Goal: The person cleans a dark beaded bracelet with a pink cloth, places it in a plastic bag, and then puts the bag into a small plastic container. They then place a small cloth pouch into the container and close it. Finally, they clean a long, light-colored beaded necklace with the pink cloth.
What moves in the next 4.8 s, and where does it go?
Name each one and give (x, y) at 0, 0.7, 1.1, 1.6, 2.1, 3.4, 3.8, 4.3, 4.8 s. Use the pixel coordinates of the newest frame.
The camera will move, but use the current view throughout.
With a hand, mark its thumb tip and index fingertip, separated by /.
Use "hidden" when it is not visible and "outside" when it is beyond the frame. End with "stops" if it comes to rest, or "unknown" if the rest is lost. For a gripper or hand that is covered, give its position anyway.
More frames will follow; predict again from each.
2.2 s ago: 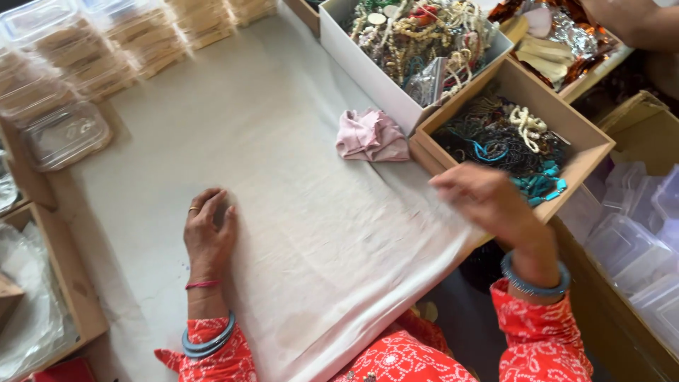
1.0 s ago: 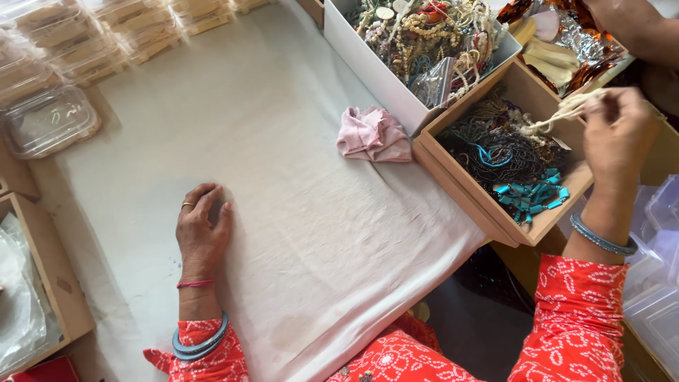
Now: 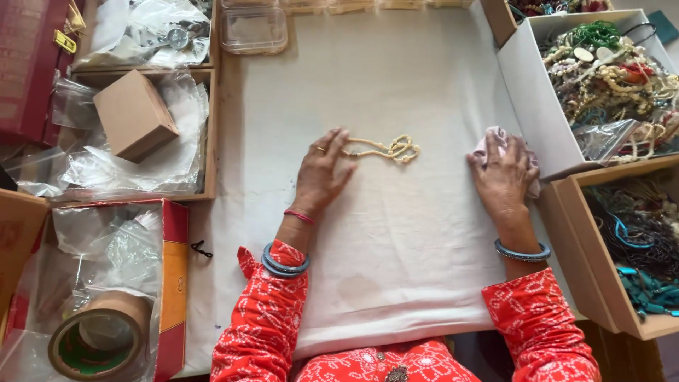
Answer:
cream beaded necklace: (388, 150) (374, 164) (416, 159) (418, 159) (424, 159) (369, 163) (416, 152) (378, 161) (433, 144)
pink cloth: (499, 152) (406, 135) (364, 167) (366, 177) (375, 171) (395, 153) (460, 129) stops
left hand: (350, 159)/(344, 134) (352, 180)/(342, 184) (347, 179)/(340, 181) (348, 179)/(342, 180) (343, 177)/(339, 179) (336, 166)/(329, 170) (387, 175)/(379, 161) (420, 161)/(423, 156) (433, 125)/(431, 113)
right hand: (469, 155)/(489, 131) (396, 143)/(401, 124) (371, 177)/(361, 161) (368, 183)/(362, 167) (385, 174)/(378, 156) (391, 168)/(388, 147) (470, 132)/(469, 115) stops

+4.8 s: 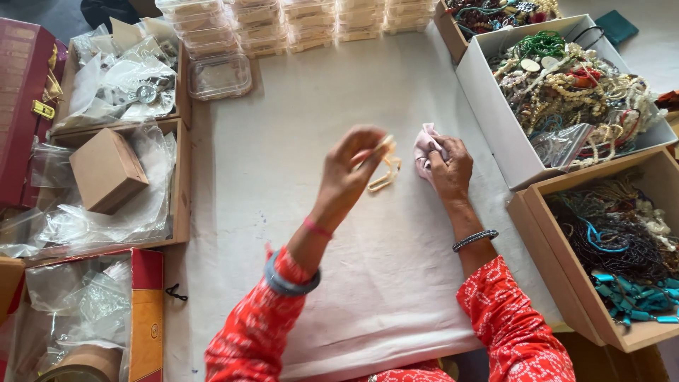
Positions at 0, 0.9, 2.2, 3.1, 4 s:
cream beaded necklace: (386, 170) (352, 194) (374, 175) (326, 196) (357, 188)
pink cloth: (426, 149) (389, 155) (335, 191) (399, 159) (405, 152)
left hand: (384, 151)/(382, 140) (323, 216)/(326, 216) (307, 211)/(306, 190) (354, 192)/(356, 182) (323, 208)/(324, 202)
right hand: (436, 151)/(433, 136) (386, 171)/(383, 155) (348, 209)/(334, 192) (412, 168)/(401, 149) (420, 161)/(409, 144)

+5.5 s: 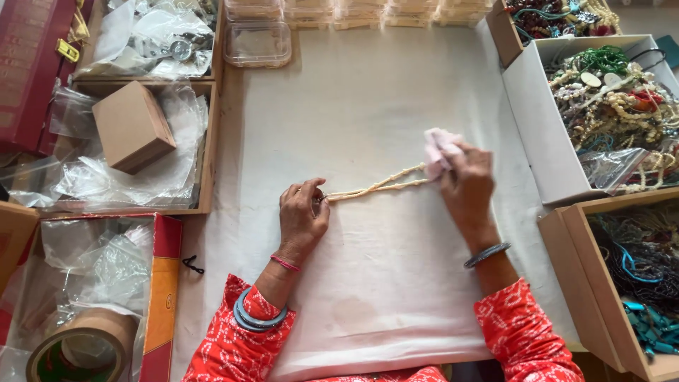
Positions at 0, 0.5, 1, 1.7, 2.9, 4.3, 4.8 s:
cream beaded necklace: (382, 185) (353, 189) (403, 172) (392, 180) (367, 196) (401, 172) (403, 173)
pink cloth: (440, 151) (383, 178) (357, 193) (433, 155) (381, 173) (442, 152) (440, 151)
left hand: (325, 201)/(324, 182) (320, 203)/(322, 178) (320, 204)/(323, 180) (393, 153)/(397, 123) (360, 204)/(362, 195) (386, 178)/(389, 169) (395, 181)/(394, 174)
right hand: (437, 170)/(438, 151) (390, 194)/(384, 170) (369, 210)/(354, 194) (445, 167)/(435, 151) (395, 187)/(385, 168) (454, 163)/(445, 145) (452, 163)/(444, 145)

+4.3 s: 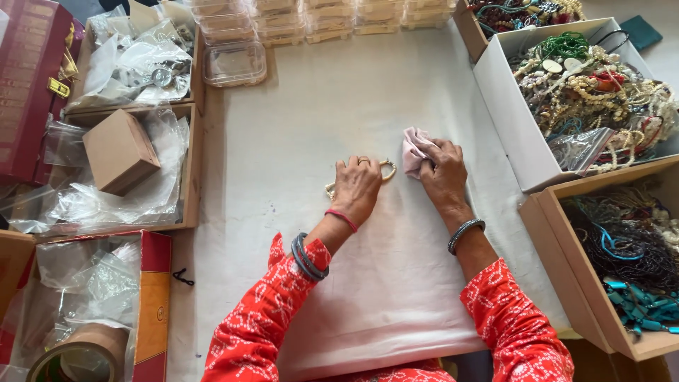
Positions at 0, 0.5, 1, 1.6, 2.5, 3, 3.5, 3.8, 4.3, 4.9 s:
cream beaded necklace: (380, 173) (382, 174) (386, 149) (351, 195) (357, 181) (357, 177) (354, 184) (378, 168) (357, 184) (359, 173)
pink cloth: (416, 151) (414, 150) (415, 151) (360, 175) (411, 155) (412, 153) (402, 157) (338, 197) (416, 153) (419, 152)
left hand: (366, 180)/(369, 172) (375, 182)/(373, 175) (369, 148)/(367, 136) (322, 221)/(324, 219) (316, 217)/(316, 212) (312, 216)/(313, 213) (313, 214)/(313, 212) (316, 211)/(313, 210) (313, 212)/(310, 212) (354, 194)/(352, 180)
right hand: (428, 160)/(418, 143) (426, 160)/(418, 144) (428, 162)/(419, 146) (371, 189)/(364, 167) (415, 166)/(413, 152) (420, 162)/(413, 146) (409, 166)/(401, 153) (349, 211)/(335, 197) (425, 165)/(416, 149) (432, 162)/(422, 145)

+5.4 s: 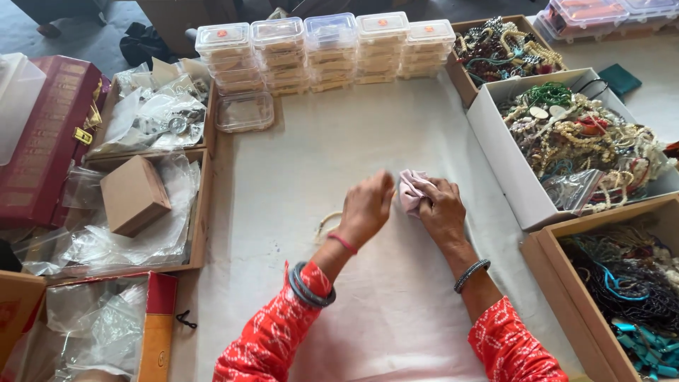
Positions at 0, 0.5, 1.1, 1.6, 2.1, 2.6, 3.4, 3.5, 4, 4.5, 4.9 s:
cream beaded necklace: (329, 223) (377, 211) (376, 202) (352, 223) (358, 213) (351, 220) (361, 214) (361, 216) (343, 226) (353, 222) (338, 222)
pink cloth: (413, 191) (416, 191) (341, 227) (381, 194) (395, 194) (374, 201) (452, 188) (452, 187) (467, 201) stops
left hand: (390, 190)/(388, 185) (339, 228)/(338, 218) (339, 255)/(337, 250) (339, 252)/(333, 252) (330, 241)/(323, 237) (325, 241)/(321, 238) (316, 241)/(317, 232) (314, 237)/(314, 228) (314, 231)/(311, 223) (354, 224)/(355, 214) (298, 203)/(305, 207)
right hand: (426, 198)/(415, 183) (430, 200)/(419, 184) (355, 240)/(341, 223) (385, 216)/(384, 198) (402, 207)/(396, 191) (385, 212)/(379, 194) (458, 202)/(454, 181) (451, 204)/(446, 184) (364, 210)/(364, 204) (353, 223)/(353, 214) (384, 205)/(382, 202)

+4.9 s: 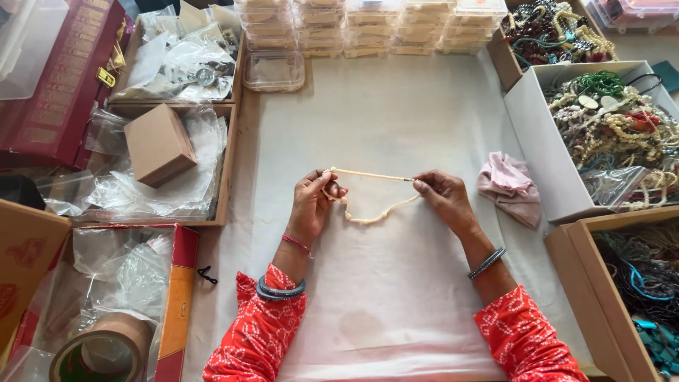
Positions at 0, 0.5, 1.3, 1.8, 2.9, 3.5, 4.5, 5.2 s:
cream beaded necklace: (367, 196) (373, 201) (364, 194) (375, 205) (381, 206) (365, 183) (386, 197) (374, 186)
left hand: (328, 173)/(336, 177) (346, 183)/(355, 184) (328, 171)/(335, 157) (370, 191)/(377, 172) (385, 205)/(387, 170) (344, 174)/(349, 151) (384, 199)/(386, 172) (363, 184)/(359, 168)
right hand: (416, 184)/(414, 181) (406, 189)/(408, 169) (395, 199)/(396, 193) (384, 203)/(385, 194) (387, 203)/(387, 194) (387, 204)/(391, 198) (394, 197)/(395, 181) (393, 194)/(390, 183)

